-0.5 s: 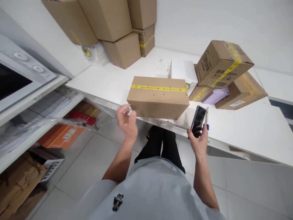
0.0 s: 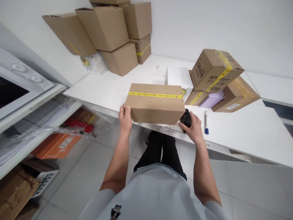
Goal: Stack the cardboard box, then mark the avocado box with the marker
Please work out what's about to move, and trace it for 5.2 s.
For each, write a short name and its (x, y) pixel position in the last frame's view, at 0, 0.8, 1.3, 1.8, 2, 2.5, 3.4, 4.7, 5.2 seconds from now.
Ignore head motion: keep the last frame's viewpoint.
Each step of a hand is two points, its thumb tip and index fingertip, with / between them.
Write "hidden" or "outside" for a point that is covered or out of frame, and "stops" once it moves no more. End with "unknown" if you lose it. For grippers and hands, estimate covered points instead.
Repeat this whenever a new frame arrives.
long cardboard box with yellow tape: (155, 104) (156, 116) (233, 152) (269, 90) (284, 65) (250, 75) stops
white Super Meal avocado box: (179, 81) (179, 81) (179, 81) (179, 81) (179, 81) (179, 81) (157, 105) (161, 107) (164, 109)
left hand: (127, 104)/(129, 104) (119, 101)/(125, 102) (173, 148)/(187, 126) (177, 134)/(186, 124) (170, 129)/(177, 121) (171, 102)/(168, 92) (146, 118)/(143, 110) (150, 120)/(142, 108) (148, 118)/(140, 107)
right hand: (179, 123)/(189, 111) (172, 147)/(192, 110) (291, 195)/(272, 169) unknown

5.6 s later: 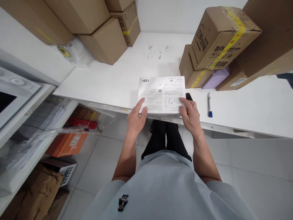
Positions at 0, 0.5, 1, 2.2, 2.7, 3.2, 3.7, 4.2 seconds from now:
white Super Meal avocado box: (162, 97) (163, 96) (161, 98) (161, 104) (161, 102) (160, 102) (157, 93) (158, 96)
left hand: (147, 107)/(144, 99) (144, 105)/(139, 93) (143, 116)/(128, 96) (152, 117)/(144, 103) (150, 118)/(133, 101) (149, 111)/(140, 103) (130, 104)/(126, 94) (134, 102)/(130, 94)
right hand: (181, 107)/(179, 98) (181, 111)/(187, 94) (189, 108)/(189, 96) (176, 118)/(180, 100) (175, 118)/(183, 102) (173, 111)/(176, 102) (181, 109)/(183, 94) (182, 106)/(181, 94)

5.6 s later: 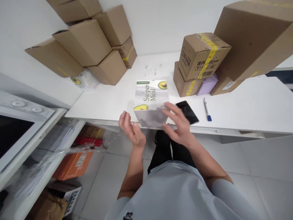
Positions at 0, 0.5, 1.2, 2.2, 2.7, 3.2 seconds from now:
white Super Meal avocado box: (152, 103) (147, 101) (147, 101) (145, 99) stops
white marker with blue cap: (207, 109) (207, 106) (213, 103) (175, 85) (171, 85) (205, 103)
left hand: (135, 122)/(129, 112) (153, 114)/(150, 105) (166, 113)/(159, 103) (163, 108)/(158, 102) (164, 109)/(158, 101) (162, 106)/(158, 98)
right hand: (164, 123)/(161, 109) (206, 111)/(209, 105) (203, 102)/(207, 98) (158, 86)/(161, 91) (156, 87)/(160, 91) (200, 101)/(199, 94)

